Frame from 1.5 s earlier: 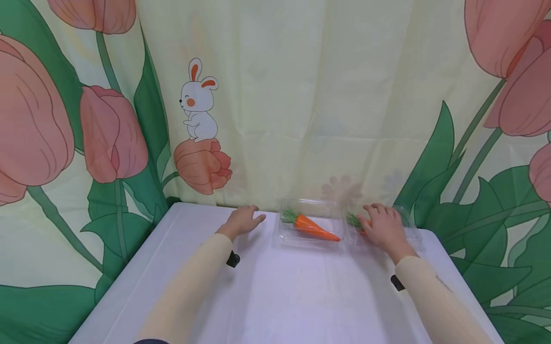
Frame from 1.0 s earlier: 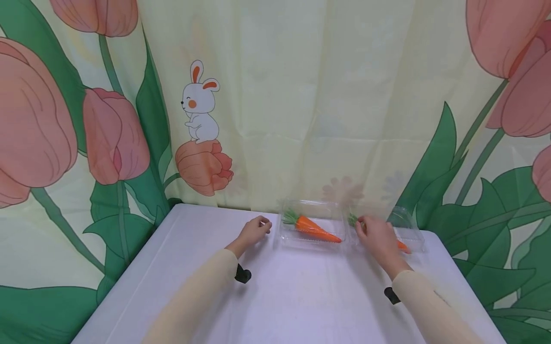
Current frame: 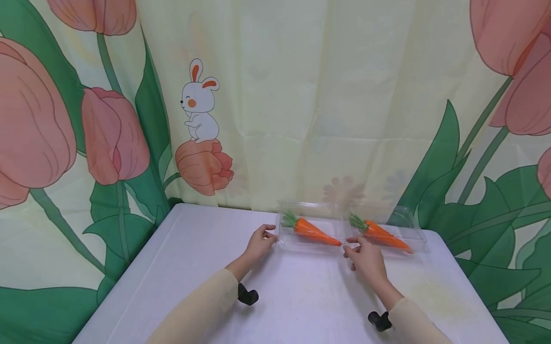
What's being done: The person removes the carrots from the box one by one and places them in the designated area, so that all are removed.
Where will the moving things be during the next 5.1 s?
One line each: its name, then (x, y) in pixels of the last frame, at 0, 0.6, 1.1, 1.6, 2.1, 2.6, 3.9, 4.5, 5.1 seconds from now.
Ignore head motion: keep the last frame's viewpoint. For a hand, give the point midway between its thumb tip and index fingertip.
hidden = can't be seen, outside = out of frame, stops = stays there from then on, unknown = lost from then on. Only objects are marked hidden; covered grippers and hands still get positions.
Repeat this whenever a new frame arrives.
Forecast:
clear plastic clamshell box: (311, 229) (306, 236) (306, 243) (304, 249) (305, 253) (308, 257) (305, 263) (301, 263) (308, 266)
orange toy carrot: (310, 230) (305, 239) (304, 247) (303, 253) (304, 257) (306, 261) (302, 265) (300, 267) (308, 269)
left hand: (279, 235) (271, 243) (272, 254) (269, 264) (269, 269) (271, 274) (280, 291) (282, 298) (262, 282)
right hand: (349, 247) (347, 255) (347, 264) (348, 270) (349, 274) (352, 283) (345, 292) (345, 294) (355, 294)

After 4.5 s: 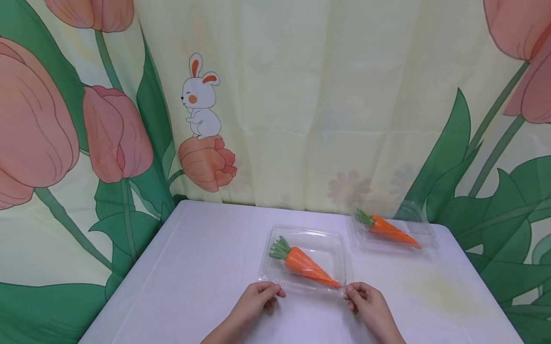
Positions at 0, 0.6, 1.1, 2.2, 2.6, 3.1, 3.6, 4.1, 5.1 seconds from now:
clear plastic clamshell box: (305, 260) (313, 263) (313, 263) (314, 264) (315, 262) stops
orange toy carrot: (303, 265) (311, 267) (311, 265) (315, 285) stops
left hand: (286, 294) (266, 279) (274, 273) (274, 271) (274, 272) (274, 275) stops
right hand: (350, 291) (360, 291) (361, 290) (364, 255) (369, 238) (365, 225) (360, 222) (360, 229) (355, 253)

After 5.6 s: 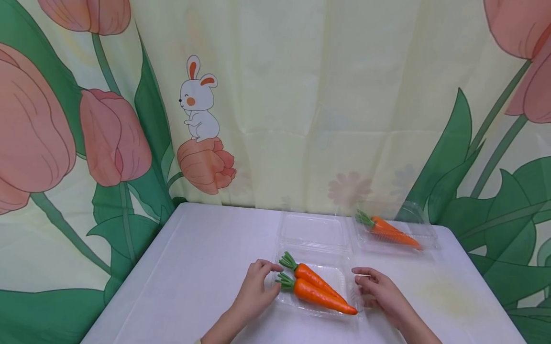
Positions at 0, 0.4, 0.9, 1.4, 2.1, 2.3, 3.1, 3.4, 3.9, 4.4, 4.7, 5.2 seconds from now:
left hand: (284, 280) (304, 292) (311, 294) (315, 295) (289, 267) (281, 260) (276, 261) (276, 263) stops
right hand: (357, 274) (358, 275) (358, 276) (358, 276) (358, 271) (359, 270) (361, 266) (343, 273) (320, 295) (310, 297) stops

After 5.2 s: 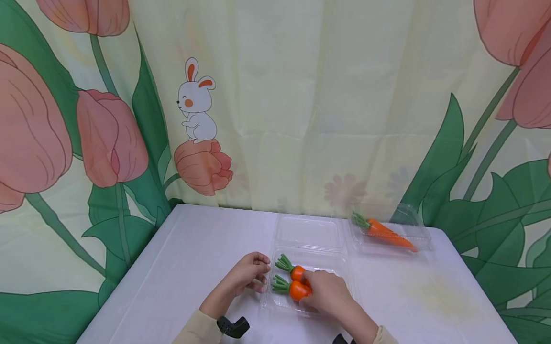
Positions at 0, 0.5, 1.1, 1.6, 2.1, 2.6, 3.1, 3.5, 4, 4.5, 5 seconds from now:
orange toy carrot: (310, 294) (309, 294) (310, 288) (311, 279) (326, 277) (355, 281) (378, 291) (382, 300) (382, 302) (381, 303) (377, 301)
right hand: (304, 297) (304, 293) (304, 275) (314, 265) (332, 266) (361, 269) (384, 282) (387, 293) (387, 295) (385, 294) (384, 290)

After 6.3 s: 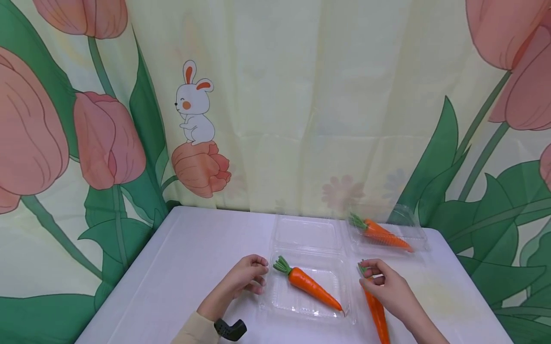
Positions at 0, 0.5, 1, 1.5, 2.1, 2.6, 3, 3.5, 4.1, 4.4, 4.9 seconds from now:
right hand: (363, 274) (333, 279) (315, 297) (313, 294) (312, 292) (307, 292) (304, 288) (303, 287) (301, 280) (301, 278) (306, 270)

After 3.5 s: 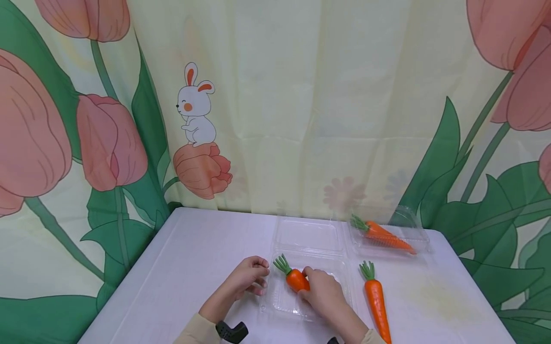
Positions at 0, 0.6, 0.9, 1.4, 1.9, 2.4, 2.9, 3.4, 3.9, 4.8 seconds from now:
clear plastic clamshell box: (307, 269) (306, 268) (307, 269) (307, 269) (307, 269) (307, 269) (308, 269) (306, 270) (304, 269) (287, 267)
orange toy carrot: (304, 287) (303, 282) (303, 280) (307, 274) (315, 270) (326, 271) (350, 277) (379, 285) (397, 299) (398, 307)
left hand: (272, 272) (272, 272) (272, 272) (272, 272) (272, 272) (272, 272) (272, 272) (271, 272) (269, 272) (250, 272)
right hand: (304, 288) (302, 282) (302, 279) (307, 272) (317, 268) (329, 269) (353, 274) (383, 282) (401, 298) (404, 307)

